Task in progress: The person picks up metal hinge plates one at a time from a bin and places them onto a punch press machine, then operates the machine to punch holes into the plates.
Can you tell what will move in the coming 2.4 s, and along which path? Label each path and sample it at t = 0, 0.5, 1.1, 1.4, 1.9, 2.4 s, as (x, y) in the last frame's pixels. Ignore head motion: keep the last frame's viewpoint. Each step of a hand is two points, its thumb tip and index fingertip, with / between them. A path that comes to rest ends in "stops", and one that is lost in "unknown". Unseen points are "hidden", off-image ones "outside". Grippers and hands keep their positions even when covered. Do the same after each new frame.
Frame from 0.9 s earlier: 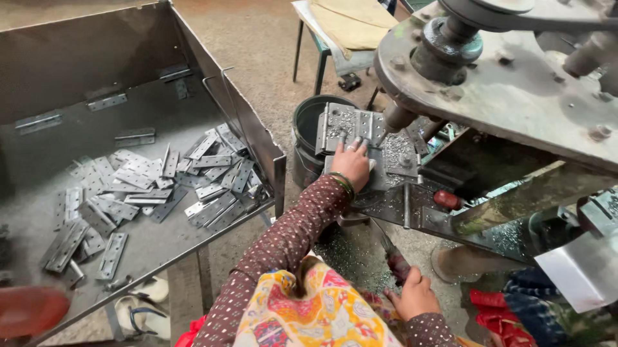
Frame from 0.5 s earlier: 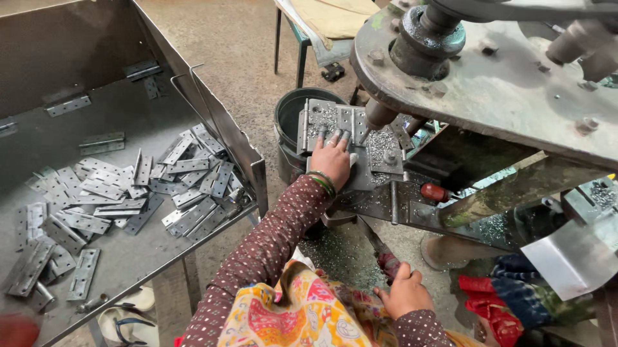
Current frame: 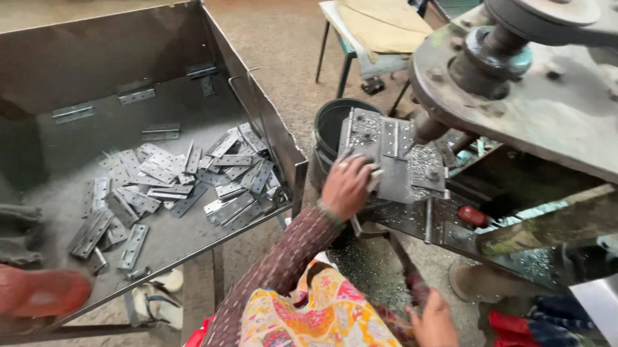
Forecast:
metal hinge plate: hidden hidden hidden (251, 177) (262, 172) (286, 181)
machine lever with red grip: (409, 273) (420, 267) stops
left hand: (363, 179)/(366, 168) (260, 178)/(257, 170) (259, 188)/(257, 180) (242, 180)/(239, 174) (256, 183)/(251, 174) (270, 194)/(270, 178)
right hand: (408, 309)/(433, 287) (421, 299)/(446, 286) stops

